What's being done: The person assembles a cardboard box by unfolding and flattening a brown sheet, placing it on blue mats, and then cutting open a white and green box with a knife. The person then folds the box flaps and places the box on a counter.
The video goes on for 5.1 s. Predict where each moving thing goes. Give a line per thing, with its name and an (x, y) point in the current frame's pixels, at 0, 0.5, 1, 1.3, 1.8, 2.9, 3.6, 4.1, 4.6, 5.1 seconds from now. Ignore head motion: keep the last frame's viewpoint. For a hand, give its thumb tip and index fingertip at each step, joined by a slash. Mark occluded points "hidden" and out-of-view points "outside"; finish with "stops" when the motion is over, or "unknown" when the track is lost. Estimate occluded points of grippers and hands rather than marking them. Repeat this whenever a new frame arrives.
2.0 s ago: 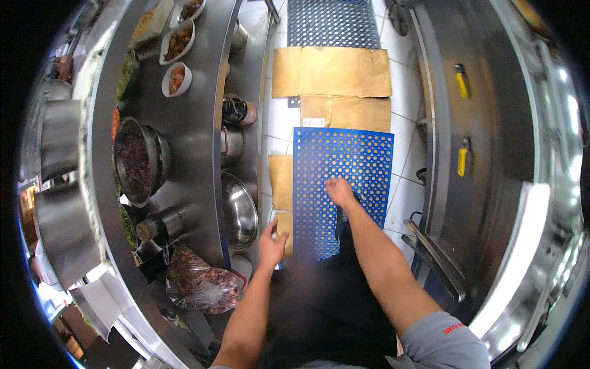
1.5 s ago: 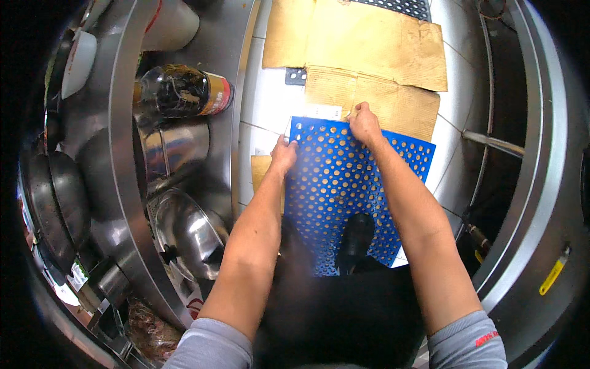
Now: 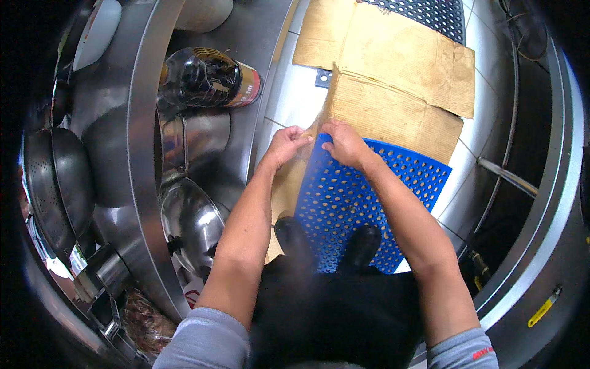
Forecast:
blue perforated rubber mat: (361, 198) (375, 188) stops
flattened brown cardboard sheet: (385, 79) (383, 83) (383, 83) (383, 83) (389, 71) (404, 119) outside outside stops
black perforated rubber mat: (426, 16) (426, 16) (426, 16) (426, 16) (426, 16) (406, 18) hidden hidden outside (381, 65)
left hand: (308, 140)/(307, 134) (320, 176)/(317, 156) (367, 189)/(360, 163) (388, 143)/(384, 121) (379, 49)/(371, 16) (408, 189)/(405, 193) (420, 63)/(418, 48) (356, 173)/(352, 152) (328, 175)/(322, 155) unknown
right hand: (327, 143)/(323, 131) (329, 160)/(325, 142) (361, 212)/(360, 205) (403, 90)/(399, 79) (426, 34)/(420, 26) (454, 123)/(452, 129) unknown

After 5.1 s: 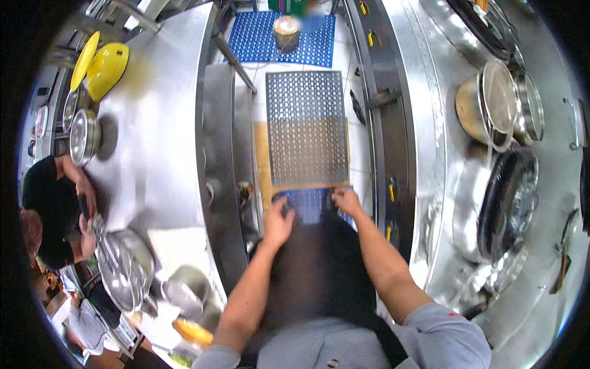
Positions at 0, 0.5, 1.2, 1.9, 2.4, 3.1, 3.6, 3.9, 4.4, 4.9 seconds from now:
green and white cardboard box: (288, 6) (288, 6) (288, 6) (288, 6) (288, 6) (288, 6) (288, 6) (280, 0) (270, 11) (268, 5)
left hand: (291, 212)/(284, 199) (194, 125)/(187, 109) (194, 121)/(184, 117) (198, 6)/(196, 4) (197, 12)/(196, 8) (195, 10)/(191, 5) outside outside outside outside
right hand: (333, 195)/(335, 191) (358, 176)/(358, 167) (349, 37)/(345, 34) (349, 39)/(349, 40) (345, 49)/(344, 52) (326, 15)/(330, 16) outside outside outside outside

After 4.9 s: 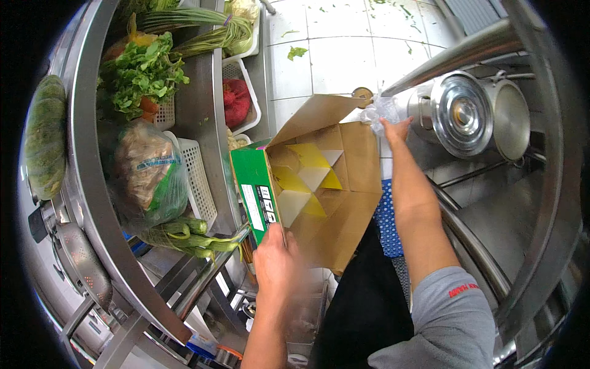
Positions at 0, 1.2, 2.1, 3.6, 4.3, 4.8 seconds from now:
green and white cardboard box: (309, 180) (328, 267) outside hidden hidden hidden
yellow and black cardboard divider: (304, 180) (361, 268) hidden hidden hidden hidden
crumpled clear plastic bag: (380, 113) (458, 307) hidden hidden hidden hidden
left hand: (291, 231)/(286, 228) outside/(272, 357) unknown
right hand: (387, 120)/(413, 115) (395, 252)/(396, 237) unknown

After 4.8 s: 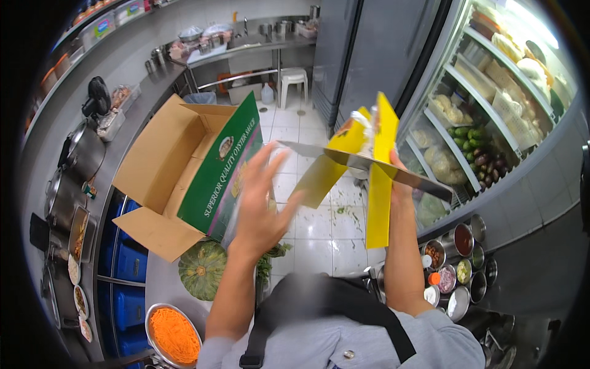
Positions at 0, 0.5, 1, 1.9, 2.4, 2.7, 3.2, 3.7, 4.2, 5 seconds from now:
yellow and black cardboard divider: (361, 166) (347, 120) (317, 79) (204, 82) (178, 114) (179, 126) (178, 122) (170, 117) (174, 101) (172, 98)
crumpled clear plastic bag: (365, 125) (383, 117) (353, 93) (303, 91) (221, 93) (185, 95) hidden hidden hidden hidden
left hand: (290, 190)/(281, 159) (339, 115)/(341, 112) (307, 73)/(310, 73) (198, 80)/(196, 79) (176, 104)/(171, 106) (176, 115)/(171, 120) (174, 115)/(170, 119) (168, 111)/(167, 115) (173, 99)/(172, 104) (170, 98)/(168, 103)
right hand: (390, 149)/(375, 145) (382, 125)/(377, 122) (355, 101)/(354, 103) (308, 87)/(307, 87) (224, 86)/(222, 88) (191, 92)/(186, 94) (163, 117)/(163, 117) (170, 110)/(167, 113) (169, 90)/(169, 94) (180, 85)/(175, 86)

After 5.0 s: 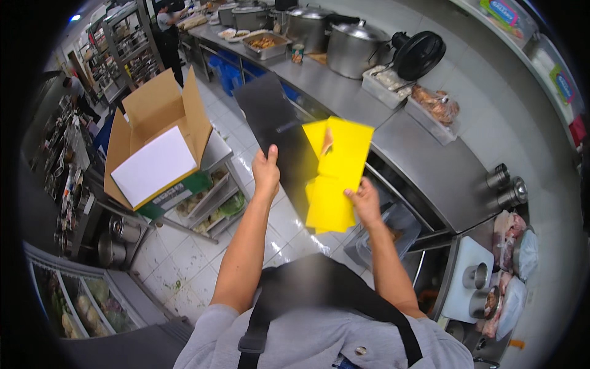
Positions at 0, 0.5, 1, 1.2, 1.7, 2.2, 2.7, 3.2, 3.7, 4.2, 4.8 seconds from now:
yellow and black cardboard divider: (318, 166) (349, 171) (311, 163) (311, 158) (334, 172) (305, 179) (303, 169) (370, 227) (389, 237) (389, 237) hidden
left hand: (272, 145)/(272, 142) (261, 148)/(261, 141) (301, 151)/(301, 144) (305, 151)/(305, 143) (322, 179)/(323, 170) (290, 159)/(299, 153) (295, 153)/(293, 144) (287, 222)/(279, 219) (230, 295)/(226, 293) (243, 276)/(237, 272) (147, 161)/(129, 150)
right hand: (350, 191)/(353, 180) (373, 181)/(371, 170) (329, 177)/(329, 160) (328, 179)/(328, 164) (354, 162)/(355, 145) (314, 175)/(305, 165) (335, 165)/(341, 138) (371, 235)/(378, 226) (389, 249)/(399, 250) (327, 255)/(330, 261) (243, 190)/(244, 176)

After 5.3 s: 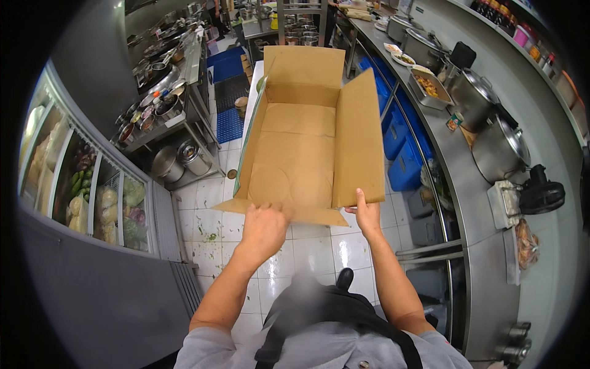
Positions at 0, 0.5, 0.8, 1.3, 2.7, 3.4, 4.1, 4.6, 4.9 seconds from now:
green and white cardboard box: (302, 143) (324, 145) (343, 137) (313, 152) (312, 157) (315, 154) stops
left hand: (287, 228)/(288, 213) (296, 235)/(311, 217) (315, 220)/(322, 204) (271, 223)/(273, 221) (297, 207)/(289, 197) (298, 202)/(297, 199) (295, 200)/(295, 201) stops
right hand: (359, 188)/(355, 187) (377, 174)/(375, 173) (411, 174)/(406, 163) (354, 181)/(353, 161) (343, 194)/(347, 170) stops

